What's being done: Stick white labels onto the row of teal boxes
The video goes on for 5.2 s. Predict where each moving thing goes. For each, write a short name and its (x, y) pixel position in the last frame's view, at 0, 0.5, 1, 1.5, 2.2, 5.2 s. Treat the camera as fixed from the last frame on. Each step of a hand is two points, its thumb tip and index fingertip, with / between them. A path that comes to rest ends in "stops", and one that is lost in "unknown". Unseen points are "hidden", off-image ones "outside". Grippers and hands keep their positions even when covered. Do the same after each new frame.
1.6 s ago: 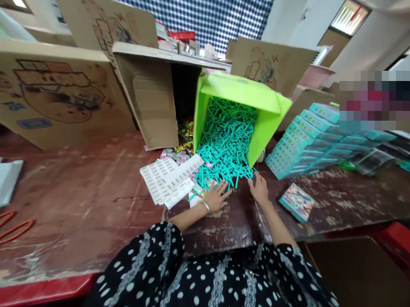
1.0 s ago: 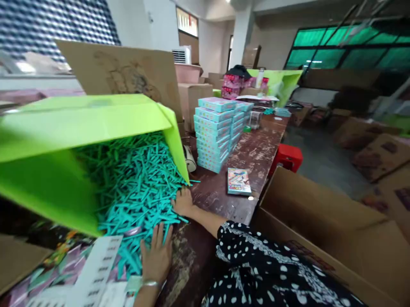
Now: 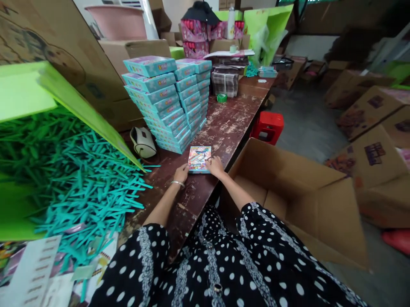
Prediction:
teal box with colorful printed front: (200, 159) (188, 167) (181, 178) (170, 188) (179, 193) (234, 181)
left hand: (191, 162)/(189, 161) (174, 173)/(177, 174) (175, 198)/(171, 183) (167, 208)/(164, 196) (166, 210)/(166, 190) (218, 180)/(221, 167)
right hand: (206, 161)/(206, 164) (199, 166)/(201, 161) (198, 181)/(200, 165) (195, 199)/(191, 182) (199, 199)/(197, 179) (242, 172)/(244, 172)

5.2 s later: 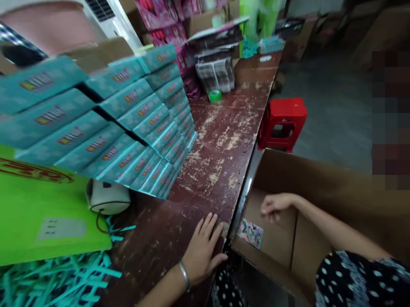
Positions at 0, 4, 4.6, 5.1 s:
row of teal boxes: (90, 141) outside outside outside
right hand: (261, 215)/(265, 214) (116, 243)/(133, 230) (130, 236)/(161, 235) (141, 272)/(161, 246)

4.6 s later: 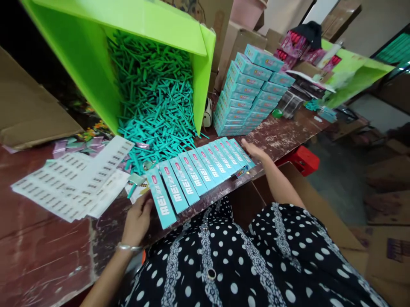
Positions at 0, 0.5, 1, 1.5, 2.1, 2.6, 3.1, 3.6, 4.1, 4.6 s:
row of teal boxes: (199, 175) (202, 178) (208, 175) (205, 175) (197, 166) (199, 168) (202, 167) (199, 170) (201, 164) (201, 164)
folded white label sheet: (104, 166) (104, 166) (104, 166) (104, 166) (104, 166) (104, 166) (104, 166) (86, 160) (197, 216) (207, 221)
left hand: (152, 198)/(154, 192) (157, 210)/(157, 195) (168, 212)/(149, 187) (177, 208)/(169, 192) (175, 202)/(166, 193) (168, 205)/(166, 191) (131, 190)/(127, 178) (82, 169)/(64, 157) (174, 237)/(159, 191) (192, 226)/(185, 222)
right hand: (239, 135)/(239, 148) (263, 144)/(245, 149) (264, 153)/(245, 148) (261, 149)/(240, 144) (243, 139)/(237, 140) (222, 176)/(221, 155) (184, 209)/(177, 194) (191, 189)/(182, 175) (201, 218)/(201, 216) (214, 219)/(215, 217)

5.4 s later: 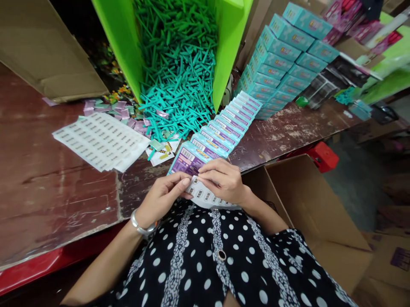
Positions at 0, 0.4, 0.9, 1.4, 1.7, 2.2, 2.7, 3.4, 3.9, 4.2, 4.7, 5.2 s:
folded white label sheet: (213, 195) (195, 196) (206, 187) (203, 185) (201, 178) (203, 177) (210, 172) (207, 176) (207, 175) (204, 182) (203, 191) (196, 189)
left hand: (195, 180)/(193, 187) (187, 180)/(185, 187) (182, 168)/(180, 180) (180, 170)/(178, 177) (161, 166)/(163, 172) (160, 164)/(161, 170) (162, 173)/(162, 155) (177, 183)/(177, 167) (176, 177)/(174, 172) (175, 177)/(171, 176) (169, 172)/(164, 170) (163, 171)/(157, 168)
right hand: (199, 179)/(198, 182) (191, 184)/(189, 187) (196, 152)/(198, 157) (204, 155)/(200, 145) (245, 161)/(244, 160) (248, 183)/(246, 165) (245, 172)/(245, 165) (239, 179)/(240, 167) (239, 175)/(240, 169) (241, 169)/(240, 170) (240, 163)/(241, 170) (235, 168)/(237, 168)

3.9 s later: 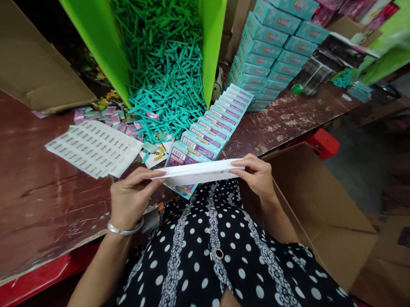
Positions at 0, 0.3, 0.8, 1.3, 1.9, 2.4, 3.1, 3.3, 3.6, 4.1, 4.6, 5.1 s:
folded white label sheet: (200, 172) (198, 179) (198, 188) (191, 186) (187, 188) (184, 189) (171, 188) (166, 188) (168, 193) (171, 192) (174, 189) (176, 190)
left hand: (166, 177)/(164, 172) (165, 178)/(162, 177) (160, 172)/(155, 171) (153, 172)/(147, 170) (165, 178)/(161, 176) (159, 176)/(155, 177) (150, 177)/(146, 178) (143, 177)/(139, 178) (145, 181)/(144, 181) (149, 179)/(149, 178) (154, 176)/(150, 177) (158, 176)/(156, 177)
right hand: (231, 169)/(231, 163) (232, 164)/(232, 164) (231, 158)/(232, 164) (225, 162)/(228, 162) (214, 165)/(218, 165) (211, 162)/(220, 166) (216, 164)/(216, 169) (211, 148)/(215, 154) (198, 138)/(203, 143) (201, 143)/(198, 135) (207, 166)/(208, 170) (206, 128)/(210, 132)

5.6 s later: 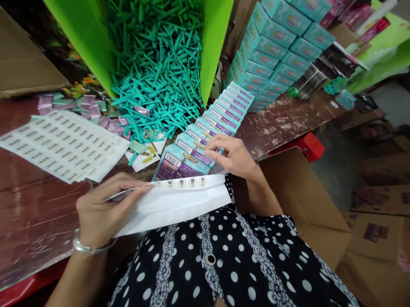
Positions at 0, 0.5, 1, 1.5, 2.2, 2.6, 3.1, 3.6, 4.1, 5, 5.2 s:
folded white label sheet: (173, 202) (176, 202) (179, 198) (178, 205) (176, 206) (177, 203) (182, 203) stops
left hand: (150, 187)/(147, 188) (153, 184)/(151, 187) (153, 188)/(155, 189) (153, 188)/(152, 191) (157, 188)/(157, 190) (158, 185)/(158, 188) (160, 187)/(161, 187) (161, 186)/(160, 188) (161, 184)/(161, 188) (166, 184)/(170, 184) (167, 186)/(171, 185)
right hand: (204, 154)/(205, 155) (207, 175)/(209, 177) (203, 178)/(211, 179) (205, 176)/(209, 178) (215, 124)/(217, 128) (213, 130)/(214, 124) (200, 184)/(205, 179) (201, 174)/(204, 176) (223, 118)/(225, 123) (198, 184)/(202, 177) (198, 179)/(203, 179)

